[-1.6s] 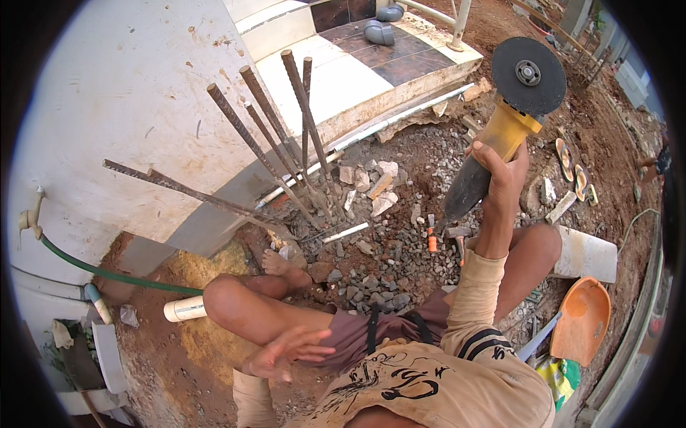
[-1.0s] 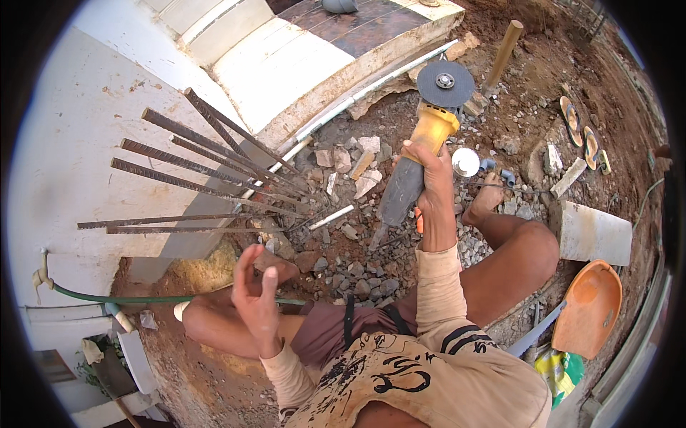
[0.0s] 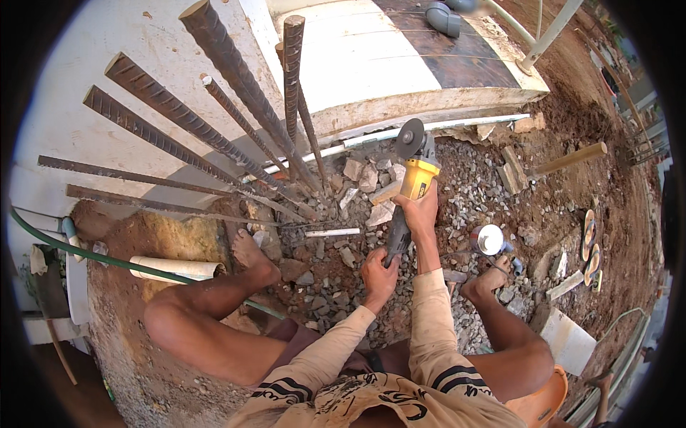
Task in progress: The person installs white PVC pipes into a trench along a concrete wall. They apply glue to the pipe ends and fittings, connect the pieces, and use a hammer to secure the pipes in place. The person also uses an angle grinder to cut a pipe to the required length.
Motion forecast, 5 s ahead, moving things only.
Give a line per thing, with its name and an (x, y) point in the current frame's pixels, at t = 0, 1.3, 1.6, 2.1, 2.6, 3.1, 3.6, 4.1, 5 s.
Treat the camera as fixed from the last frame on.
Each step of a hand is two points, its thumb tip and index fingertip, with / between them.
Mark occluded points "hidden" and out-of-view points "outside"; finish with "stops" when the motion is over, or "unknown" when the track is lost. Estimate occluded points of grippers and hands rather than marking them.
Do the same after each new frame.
yellow angle grinder: (414, 187) (388, 164) (389, 160) (390, 160) (390, 159) (390, 158) (389, 159) (389, 161) (399, 162)
left hand: (400, 255)/(388, 255) (394, 146)/(386, 140) (393, 141)/(385, 135) (393, 136)/(386, 132) (393, 136)/(388, 132) (394, 134)/(390, 130) (398, 134)/(394, 130) (401, 134)/(398, 131) (406, 137)/(405, 134)
right hand: (398, 196)/(417, 180) (382, 180)/(390, 152) (383, 179)/(399, 139) (384, 180)/(403, 136) (383, 179)/(393, 149) (385, 178)/(396, 143) (385, 179)/(406, 127) (383, 181)/(407, 130) (392, 180)/(403, 154)

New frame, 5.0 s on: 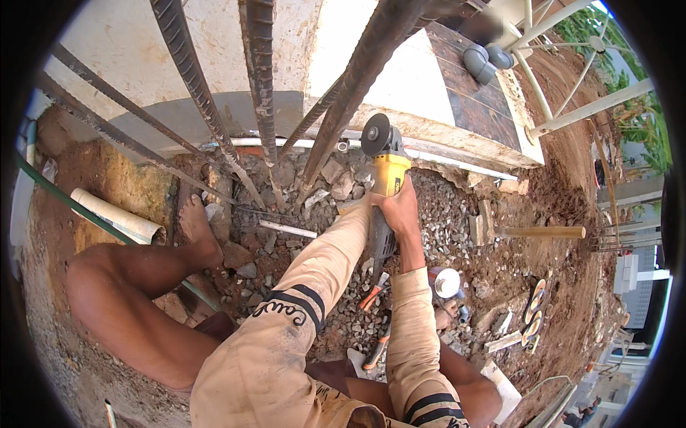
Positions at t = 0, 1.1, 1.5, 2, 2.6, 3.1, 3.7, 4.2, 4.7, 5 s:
yellow angle grinder: (388, 180) (598, 312) (627, 348) (519, 391) (498, 394) (498, 396) hidden hidden hidden hidden
small PVC pipe offcut: hidden hidden hidden hidden hidden (339, 206) (341, 252) stops
left hand: (398, 156)/(396, 153) (517, 283)/(523, 260) (573, 325)/(580, 294) (330, 218)/(328, 212) (335, 152)/(318, 134) (347, 203)/(351, 191) (317, 138)/(322, 143) (325, 150)/(332, 150) (330, 207)/(334, 206) (333, 221)/(335, 222)
right hand: (375, 196)/(393, 173) (586, 277)/(591, 289) (628, 325)/(628, 326) (518, 382)/(515, 383) (472, 341)/(472, 343) (498, 346)/(504, 347) (497, 301)/(504, 284) (433, 235)/(434, 226) (451, 223)/(454, 217) (461, 274)/(466, 273)

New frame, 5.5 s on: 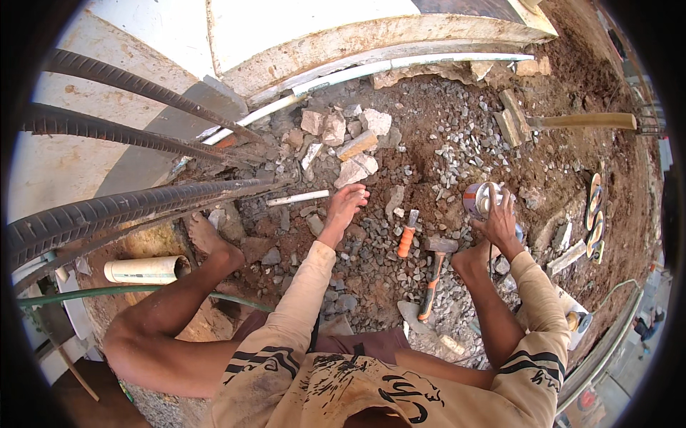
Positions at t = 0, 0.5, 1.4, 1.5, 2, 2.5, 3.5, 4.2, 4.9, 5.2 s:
glue can: (482, 200) (436, 180) (394, 159) (392, 159) (400, 155) stops
white glue cap with applicator: (491, 201) (445, 185) (401, 163) (399, 163) (413, 165) (407, 165) (356, 93) (349, 90) (332, 95) (330, 95)
long white PVC pipe: (413, 61) (413, 61) (413, 61) (413, 61) (413, 61) (413, 61) (386, 66) (383, 65) (374, 65) (377, 66)
thin white pipe with stained end: (238, 124) (238, 124) (238, 124) (238, 124) (238, 124) (249, 120) stops
small PVC pipe offcut: (379, 207) (396, 211) (363, 202) stops
left hand: (362, 190)/(365, 188) (388, 208)/(386, 200) (337, 186)/(337, 182) (331, 179)/(330, 175) (279, 118)/(284, 117) (256, 108)/(271, 103) (262, 110)/(270, 106) stops
right hand: (477, 221)/(493, 185) (437, 198)/(448, 156) (398, 169)/(405, 153) (403, 174)/(398, 156) (412, 171)/(413, 160) (406, 174)/(406, 159) (349, 100)/(356, 85) (341, 98)/(348, 81) (327, 98)/(333, 86) (327, 98)/(333, 85)

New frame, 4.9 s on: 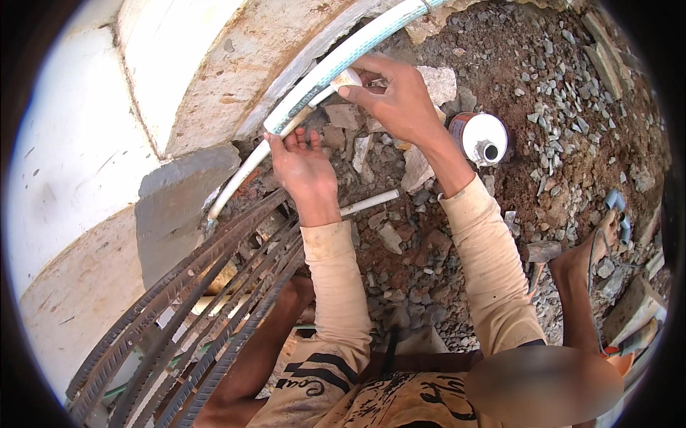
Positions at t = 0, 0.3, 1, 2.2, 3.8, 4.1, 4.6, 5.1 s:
white glue cap with applicator: (345, 81) (341, 84) (535, 139) (483, 165) (331, 146) (342, 144) (259, 72) (321, 124)
long white PVC pipe: (375, 30) (382, 28) (387, 28) (398, 21) (416, 8) stops
left hand: (264, 134)/(277, 119) (261, 135)/(277, 121) (263, 136)/(272, 122) (265, 134)/(278, 122) (277, 127)/(286, 115) stops
right hand: (339, 90)/(342, 63) (340, 90)/(341, 63) (526, 146)/(532, 116) (470, 178)/(473, 158) (342, 170)/(347, 122) (344, 166)/(343, 123) (269, 80)/(241, 54) (329, 139)/(298, 95)

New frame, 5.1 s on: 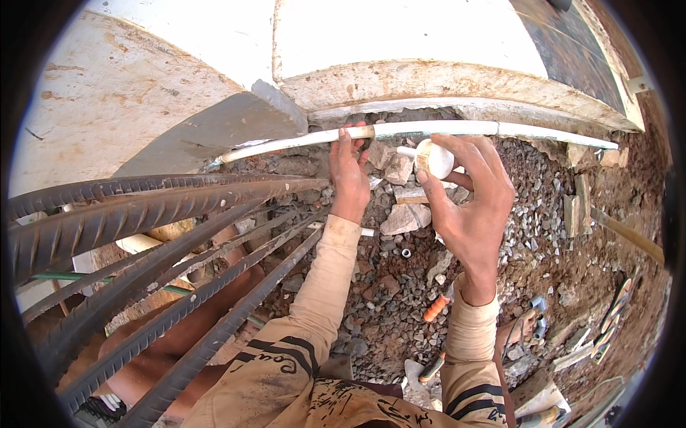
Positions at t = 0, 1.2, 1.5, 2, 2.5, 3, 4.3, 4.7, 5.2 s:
glue can: (461, 227) (461, 227) (445, 227) stops
white glue cap with applicator: (433, 158) (467, 242) (433, 246) (470, 242) (419, 191) (463, 232) (447, 236) stops
flat beige stone shard: (577, 154) (577, 154) (577, 154) (577, 154) (577, 154) (577, 154) (577, 154) (577, 160) (547, 202)
right hand: (428, 168)/(436, 135) (462, 245)/(470, 233) (429, 248)/(439, 236) (460, 246)/(476, 230) (409, 201)/(429, 176) (454, 238)/(467, 220) (440, 246)/(449, 229) (578, 159)/(563, 160) (551, 182)/(569, 172)

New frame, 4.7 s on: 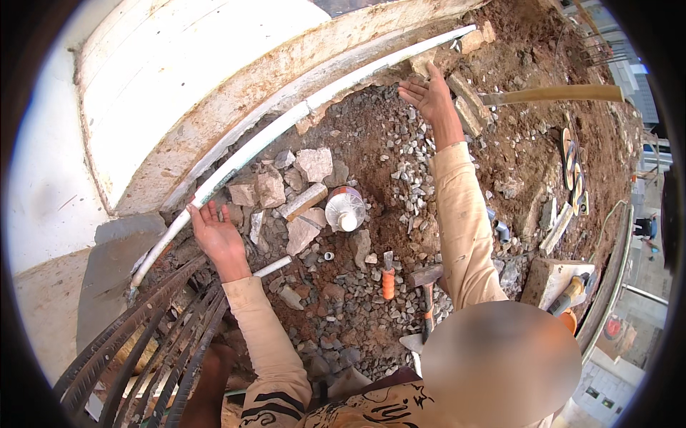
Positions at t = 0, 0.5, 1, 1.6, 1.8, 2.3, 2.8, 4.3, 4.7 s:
long white PVC pipe: (313, 102) (313, 102) (318, 116) (332, 112) (324, 108) (331, 110) (339, 100) (345, 104) (345, 114)
thin white pipe with stained end: (166, 238) (169, 237) (175, 237) (169, 242) (167, 244) (171, 247) (173, 242) (175, 226) (175, 245)
flat beige stone shard: (422, 66) (414, 127) (388, 154) stops
left hand: (185, 209)/(193, 197) (188, 210)/(194, 198) (179, 220)/(194, 201) (169, 230)/(184, 221) (166, 232)/(181, 223) (174, 225)/(188, 223) (179, 215)/(192, 221) (181, 199)/(194, 202) (183, 210)/(200, 205)
right hand: (427, 64)/(415, 76) (406, 106)/(421, 83) (264, 167)/(279, 138) (274, 169)/(292, 137) (269, 162)/(286, 131) (271, 168)/(280, 139) (251, 186)/(272, 157) (242, 152)/(260, 148) (245, 164)/(263, 168)

